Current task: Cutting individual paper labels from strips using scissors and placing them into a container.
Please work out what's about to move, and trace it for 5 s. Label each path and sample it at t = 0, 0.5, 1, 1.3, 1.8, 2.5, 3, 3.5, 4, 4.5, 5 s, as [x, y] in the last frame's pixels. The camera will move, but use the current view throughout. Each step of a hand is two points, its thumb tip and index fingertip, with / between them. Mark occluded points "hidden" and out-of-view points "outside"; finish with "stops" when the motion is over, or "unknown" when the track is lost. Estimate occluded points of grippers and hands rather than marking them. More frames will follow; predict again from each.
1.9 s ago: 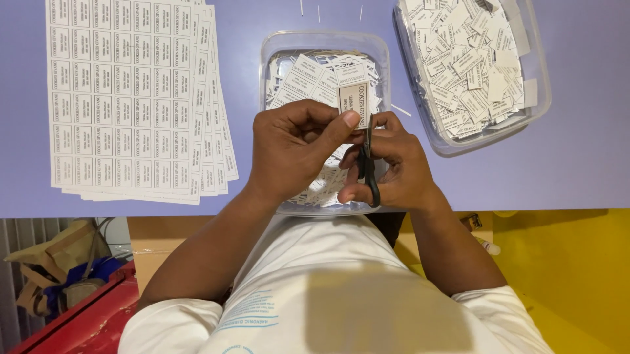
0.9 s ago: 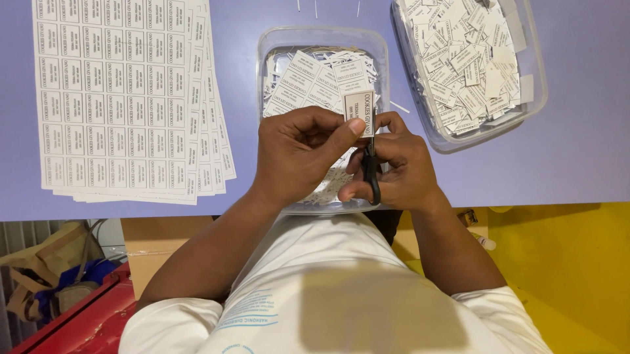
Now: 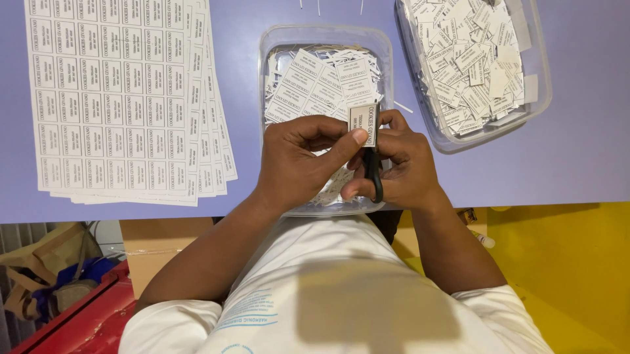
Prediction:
black-handled scissors: [374, 155] [371, 152] [369, 162] [371, 160] [406, 133] [405, 130] [367, 159] stops
small single paper label: [362, 124] [353, 113] [352, 109] [355, 111] [350, 130] [348, 124] [344, 117] [343, 121] [341, 124] [337, 131] [322, 128]
left hand: [358, 133]/[356, 141] [348, 127]/[345, 135] [352, 122]/[348, 131] [355, 123]/[350, 133] [348, 140]/[341, 140] [356, 132]/[349, 127] [352, 128]/[344, 127] [347, 128]/[338, 128] [347, 130]/[340, 131] [338, 140]/[332, 142] [342, 134]/[328, 129]
right hand: [338, 197]/[355, 172] [341, 194]/[352, 170] [345, 215]/[351, 183] [345, 209]/[354, 181] [363, 151]/[370, 137] [360, 145]/[371, 142] [331, 201]/[346, 179] [330, 199]/[345, 181] [329, 200]/[344, 178] [327, 200]/[344, 184] [333, 191]/[348, 180]

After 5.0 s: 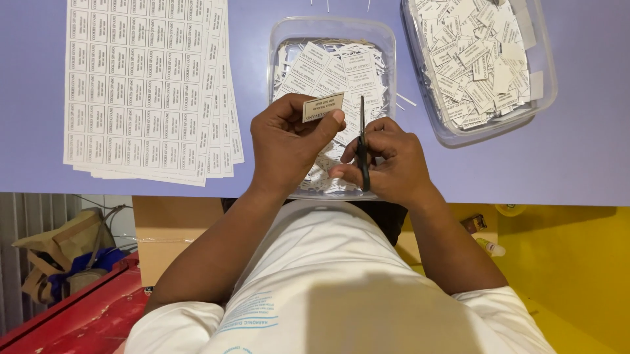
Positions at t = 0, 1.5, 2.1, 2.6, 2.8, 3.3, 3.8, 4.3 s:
black-handled scissors: [362, 145] [370, 145] [369, 145] [369, 149] [368, 146] [366, 147] [369, 145] [378, 133]
small single paper label: [323, 107] [355, 88] [357, 94] [356, 106] [355, 108] [355, 113] [359, 115] [347, 103]
left hand: [341, 113]/[329, 110] [354, 100]/[347, 89] [361, 105]/[352, 90] [352, 109]/[348, 114] [352, 111]/[347, 119] [352, 118]/[346, 126] [355, 120]/[350, 125] [350, 108]/[348, 102]
right hand: [332, 172]/[348, 163] [338, 182]/[348, 156] [339, 184]/[352, 160] [340, 188]/[354, 165] [338, 182]/[352, 165] [335, 174]/[352, 163] [339, 169]/[355, 160] [346, 155]/[358, 145]

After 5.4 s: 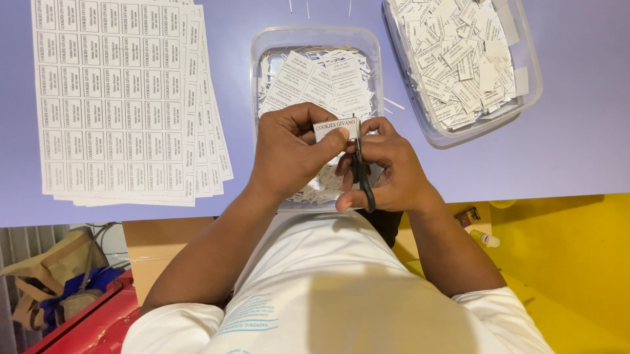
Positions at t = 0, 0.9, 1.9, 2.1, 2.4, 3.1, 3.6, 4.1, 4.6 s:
black-handled scissors: [359, 163] [390, 130] [393, 132] [365, 155] [365, 161] stops
small single paper label: [336, 130] [344, 125] [343, 116] [343, 106] [349, 108] [349, 112] [348, 111] [348, 109] [351, 117]
left hand: [338, 136]/[335, 137] [332, 123]/[345, 124] [340, 132]/[339, 132] [342, 121]/[339, 131] [348, 122]/[345, 134] [344, 127]/[342, 138] [345, 128]/[344, 138] [346, 125]/[344, 136] [353, 130]/[349, 144]
right hand: [333, 212]/[343, 183] [352, 150]/[361, 139] [351, 164]/[363, 144] [337, 200]/[347, 171] [338, 213]/[343, 173] [334, 211]/[343, 179] [336, 214]/[346, 182] [337, 209]/[348, 181] [340, 207]/[347, 178]

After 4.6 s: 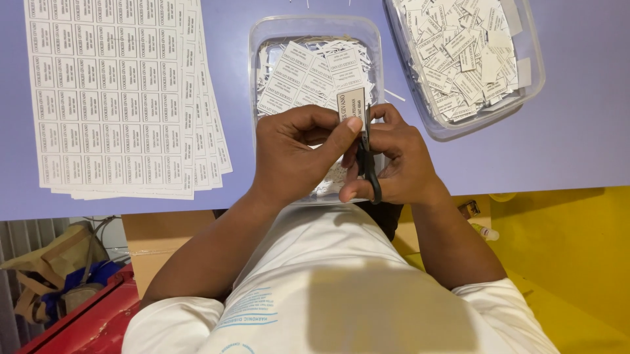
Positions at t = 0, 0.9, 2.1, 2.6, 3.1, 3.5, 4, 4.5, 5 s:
black-handled scissors: [366, 152] [385, 129] [484, 74] [430, 107] [416, 144] [409, 146] [410, 143] [413, 103] [409, 87]
small single paper label: [351, 108] [349, 117] [447, 63] stops
paper strip of three labels: [346, 71] [346, 71] [346, 71] [346, 71] [346, 71] [352, 85] [351, 100] [346, 99] [352, 103]
left hand: [354, 121]/[349, 135] [347, 128]/[343, 130] [264, 306]/[276, 302] [298, 327]/[312, 310] [344, 140]/[350, 134] [336, 87]/[358, 75] [337, 86]/[347, 85] [343, 87]/[347, 75] [346, 105]/[342, 66]
right hand: [341, 200]/[348, 170] [350, 161]/[358, 142] [449, 65]/[466, 53] [396, 99]/[407, 105] [386, 130]/[396, 123] [378, 135]/[387, 127] [381, 137]/[391, 127] [372, 114]/[381, 107] [370, 96]/[377, 99]

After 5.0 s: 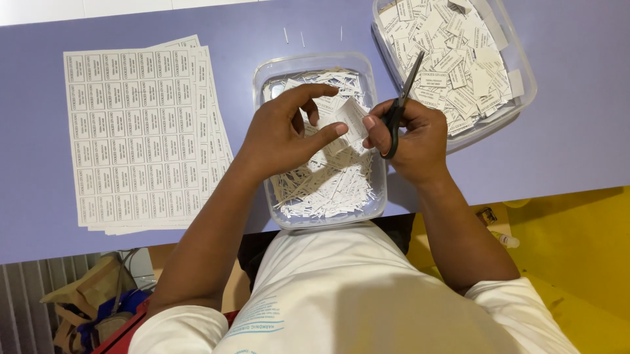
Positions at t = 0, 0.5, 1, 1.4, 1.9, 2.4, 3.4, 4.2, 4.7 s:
black-handled scissors: [399, 106] [394, 110] [387, 123] [404, 110] [385, 124] [357, 157] stops
paper strip of three labels: [348, 126] [338, 107] [338, 128] [339, 118] [329, 115] [309, 101] [318, 115] [317, 131] [318, 135]
left hand: [341, 129]/[335, 94] [324, 103]/[332, 101] [340, 128]/[337, 120] [341, 151]/[344, 117] [344, 130]/[339, 131] [339, 120]/[331, 108] [340, 136]/[328, 118] [339, 150]/[332, 136] [342, 156]/[334, 138]
right hand: [363, 118]/[371, 120] [357, 121]/[363, 115] [356, 140]/[364, 135] [370, 118]/[371, 119] [348, 138]/[352, 147] [327, 190]/[340, 165] [333, 200]/[343, 175] [330, 200]/[345, 181] [332, 196]/[347, 179]

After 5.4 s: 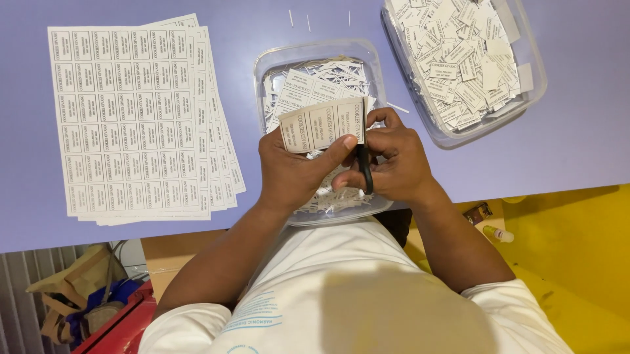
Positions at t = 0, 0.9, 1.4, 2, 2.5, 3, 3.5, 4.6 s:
black-handled scissors: [363, 149] [389, 124] [378, 137] [369, 161] [368, 160] [366, 160] [366, 157] [373, 168]
paper strip of three labels: [323, 125] [320, 106] [320, 92] [340, 99] [338, 97] [336, 97] [334, 95] [344, 122]
left hand: [343, 141]/[335, 125] [330, 125]/[324, 121] [320, 110]/[317, 108] [346, 125]/[331, 116] [345, 124]/[329, 112] [344, 124]/[329, 113] [343, 124]/[331, 116] [346, 131]/[335, 147]
right hand: [335, 182]/[352, 167] [354, 143]/[362, 129] [350, 160]/[359, 138] [345, 208]/[351, 178] [349, 210]/[351, 179] [344, 209]/[348, 178] [342, 202]/[354, 178] [349, 205]/[361, 183]

